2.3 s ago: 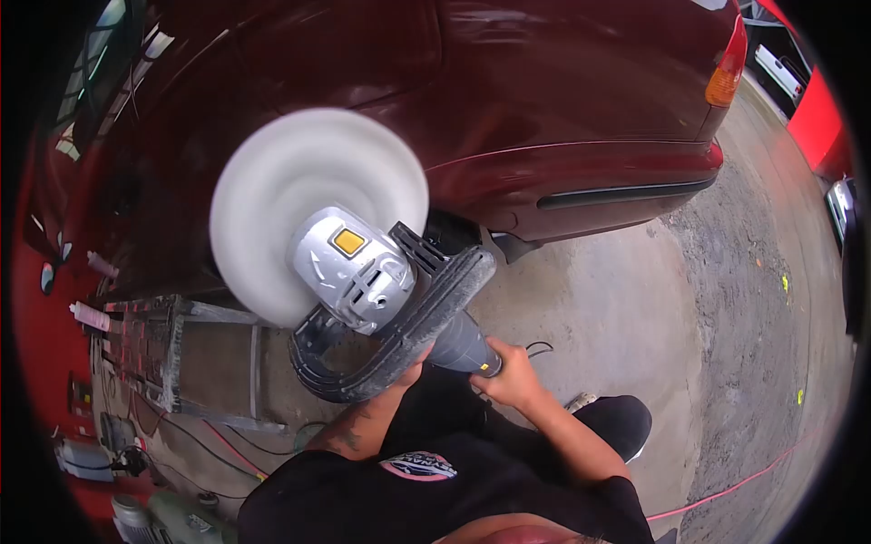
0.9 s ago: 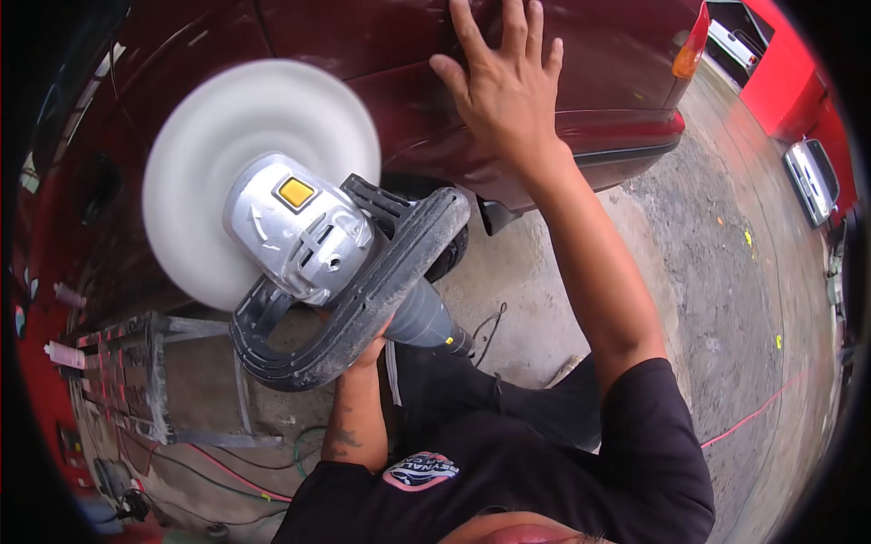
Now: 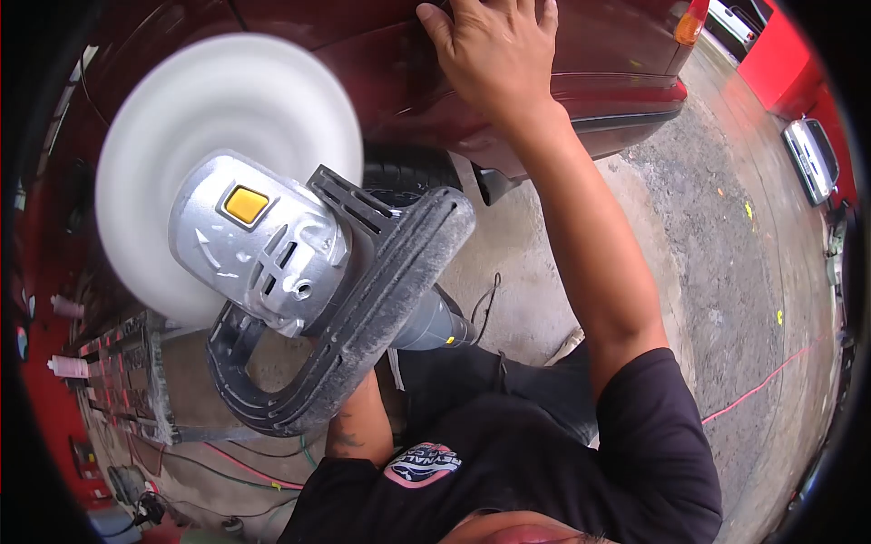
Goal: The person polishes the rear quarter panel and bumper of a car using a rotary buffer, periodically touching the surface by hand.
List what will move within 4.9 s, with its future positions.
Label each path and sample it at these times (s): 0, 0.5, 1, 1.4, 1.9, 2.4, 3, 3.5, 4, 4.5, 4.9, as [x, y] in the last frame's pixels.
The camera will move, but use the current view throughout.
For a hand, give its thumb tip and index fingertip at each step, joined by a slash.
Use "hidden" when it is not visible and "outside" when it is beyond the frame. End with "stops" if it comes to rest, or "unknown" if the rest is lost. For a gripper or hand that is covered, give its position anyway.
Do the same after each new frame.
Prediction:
rotary buffer with white pad: [279, 258] [270, 266] [283, 262] [294, 256] [297, 257] [314, 201] [462, 83] [414, 214] [488, 98] [434, 206] [505, 191]
left hand: [360, 317]/[347, 244] [365, 329]/[350, 246] [377, 322]/[366, 239] [386, 316]/[377, 233] [384, 316]/[377, 236] [379, 270]/[369, 212] [483, 187]/[460, 145] [466, 257]/[425, 209] [509, 195]/[497, 149] [477, 264]/[474, 229] [512, 257]/[509, 222]
right hand: [430, 19]/outside [436, 22]/outside outside [420, 8]/outside [422, 16]/outside [477, 225]/[465, 175] [511, 265]/[514, 201] [487, 313]/[498, 255] [528, 278]/[558, 215] [520, 324]/[532, 260] [529, 317]/[546, 278]

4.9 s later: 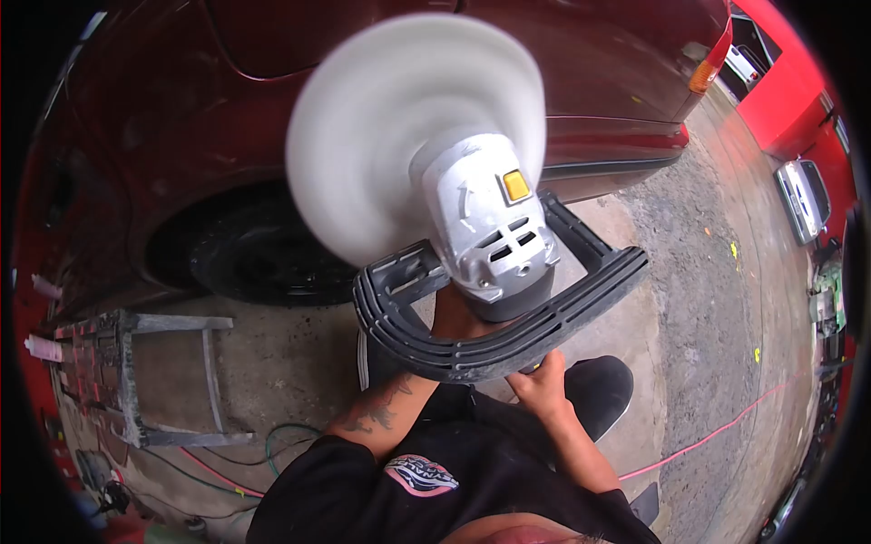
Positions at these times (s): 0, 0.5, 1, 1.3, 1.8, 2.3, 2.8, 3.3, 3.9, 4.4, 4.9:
rotary buffer with white pad: [490, 234] [534, 161] [354, 277] [334, 289] [326, 291] [320, 278] [403, 177] [449, 186] [470, 232] [489, 252] [279, 306]
left hand: [490, 305]/[491, 268] [512, 265]/[515, 221] [363, 310]/[402, 273] [343, 314]/[388, 281] [331, 309]/[386, 281] [321, 326]/[369, 277] [429, 276]/[355, 221] [471, 282]/[449, 239] [481, 299]/[471, 263] [515, 347]/[493, 296] [353, 362]/[337, 305]
right hand: [501, 364]/[523, 326] [513, 327]/[530, 296] [470, 130]/[477, 54] [428, 48]/outside [438, 62]/outside [429, 40]/outside [453, 359]/[468, 279] [472, 348]/[480, 325] [481, 361]/[489, 338] [490, 377]/[496, 357] [415, 402]/[418, 353]

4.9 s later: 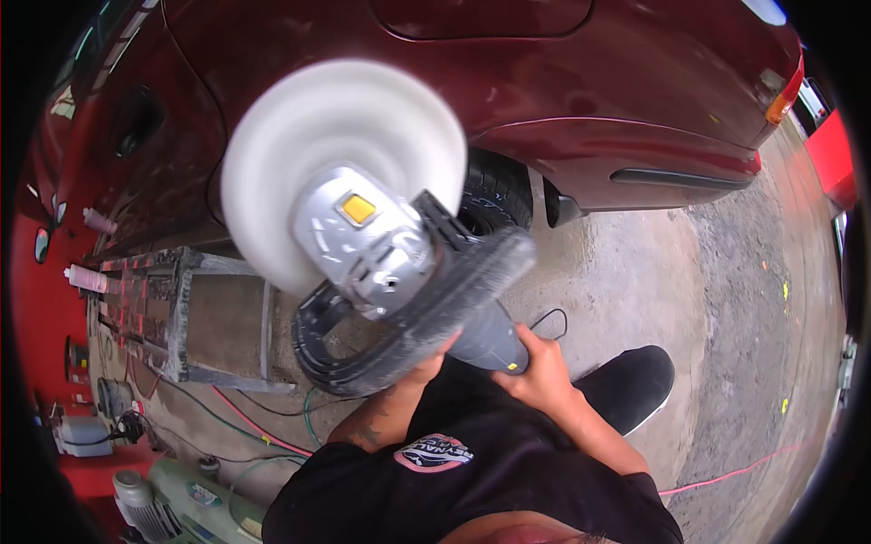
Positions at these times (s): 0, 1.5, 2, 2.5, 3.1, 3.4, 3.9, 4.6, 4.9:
rotary buffer with white pad: [374, 258] [253, 157] [391, 126] [540, 18] [230, 91] [209, 120] [199, 161] [525, 75] [538, 99]
left hand: [445, 321]/[434, 266] [285, 232]/[315, 138] [454, 244]/[467, 196] [593, 155]/[587, 87] [187, 210]/[319, 81] [178, 227]/[291, 102] [183, 268]/[283, 148] [529, 228]/[538, 138] [551, 253]/[567, 162]
right hand: [487, 372]/[499, 324] [441, 369]/[460, 261] [472, 354]/[504, 280] [499, 369]/[551, 288] outside outside outside [494, 376]/[599, 211] [509, 363]/[601, 224]

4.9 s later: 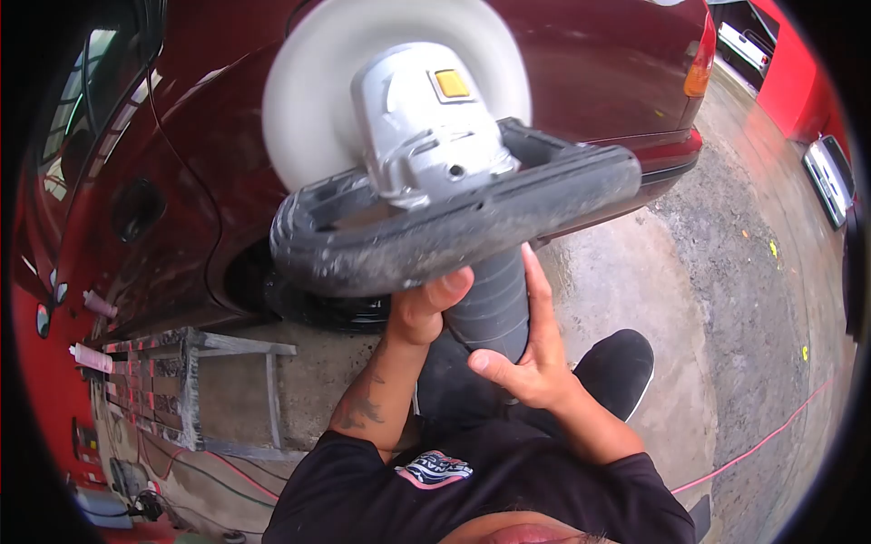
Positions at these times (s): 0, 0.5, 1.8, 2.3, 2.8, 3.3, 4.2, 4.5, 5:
rotary buffer with white pad: [438, 163] [463, 243] [331, 292] [304, 298] [288, 302] [285, 294] [431, 226] [337, 277] [254, 352]
left hand: [457, 272]/[476, 203] [484, 337]/[473, 297] [369, 364]/[391, 307] [352, 366]/[383, 302] [333, 367]/[368, 305] [332, 361]/[362, 294] [472, 333]/[449, 292] [368, 353]/[362, 311] [259, 378]/[277, 332]
right hand: [464, 369]/[518, 243] [493, 382]/[526, 300] [343, 87]/[325, 39] [349, 86]/[327, 37] [337, 73]/[303, 25] [346, 58]/[306, 18] [514, 395]/[506, 336] [441, 389]/[435, 349] [369, 383]/[344, 347]

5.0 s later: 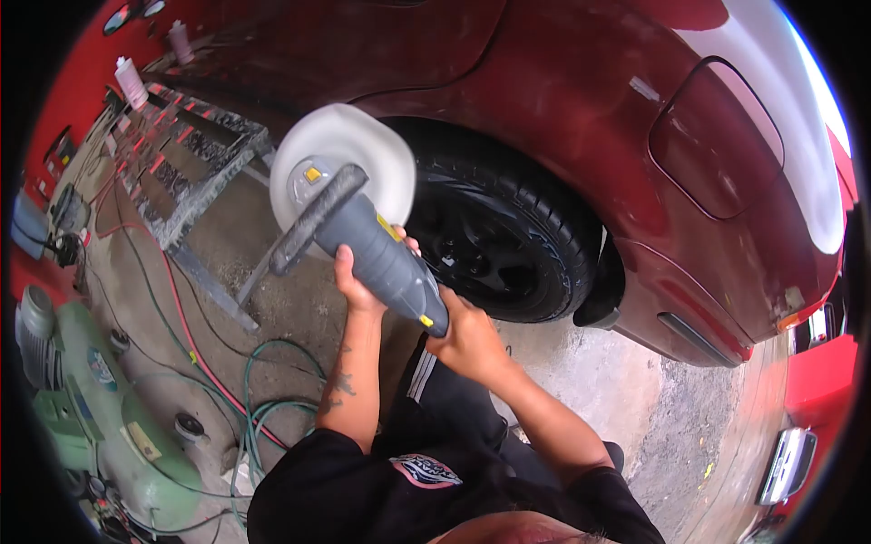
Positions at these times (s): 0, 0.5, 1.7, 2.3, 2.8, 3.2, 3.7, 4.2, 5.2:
rotary buffer with white pad: [347, 218] [474, 206] [554, 329] [481, 275] [600, 327] [673, 270] [652, 287] [606, 288] [598, 277]
left hand: [335, 248]/[388, 219] [487, 291]/[536, 242] [535, 390]/[535, 331] [520, 358]/[516, 309] [588, 378]/[593, 338] [665, 362]/[665, 315] [639, 370]/[645, 331] [596, 375]/[607, 334] [591, 366]/[603, 323]
right hand: [439, 338]/[440, 287] [486, 391]/[517, 343] [501, 432]/[517, 404] [494, 405]/[509, 371] [541, 432]/[561, 408] [590, 414]/[616, 385] [622, 405]/[637, 362] [735, 206]/[769, 179] [749, 151]/[774, 122]

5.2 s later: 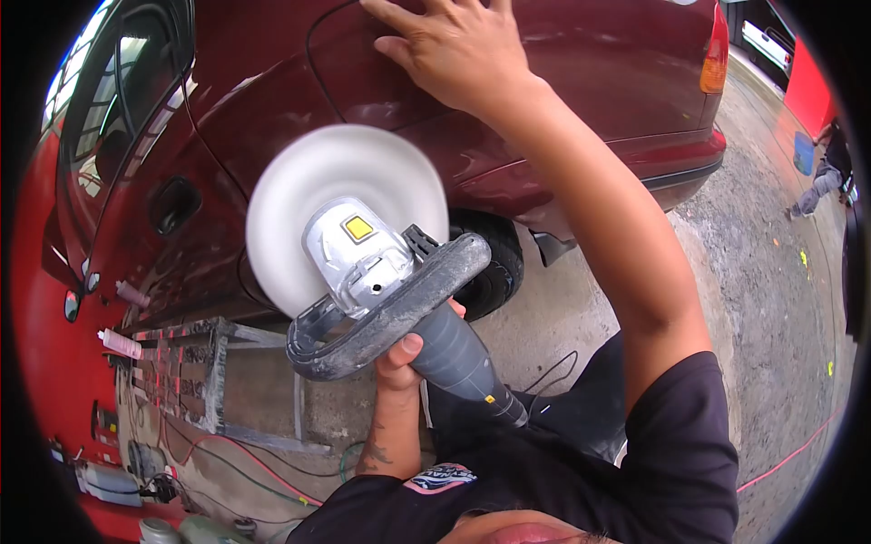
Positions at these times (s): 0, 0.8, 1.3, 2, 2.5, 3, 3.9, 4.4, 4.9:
rotary buffer with white pad: [370, 272] [354, 276] [353, 274] [361, 179] [501, 192] [335, 239] [305, 231] [427, 117] [465, 188]
left hand: [411, 339]/[439, 287] [394, 340]/[425, 289] [395, 337]/[426, 284] [405, 252]/[435, 186] [517, 285]/[519, 248] [386, 302]/[405, 244] [335, 286]/[367, 216] [456, 185]/[494, 138] [538, 267]/[540, 220]
right hand: [394, 38]/outside outside outside [527, 323]/[495, 274] [533, 394]/[542, 357] [448, 149]/[426, 92] [434, 56]/[419, 2] [502, 357]/[524, 290] [526, 366]/[535, 321]

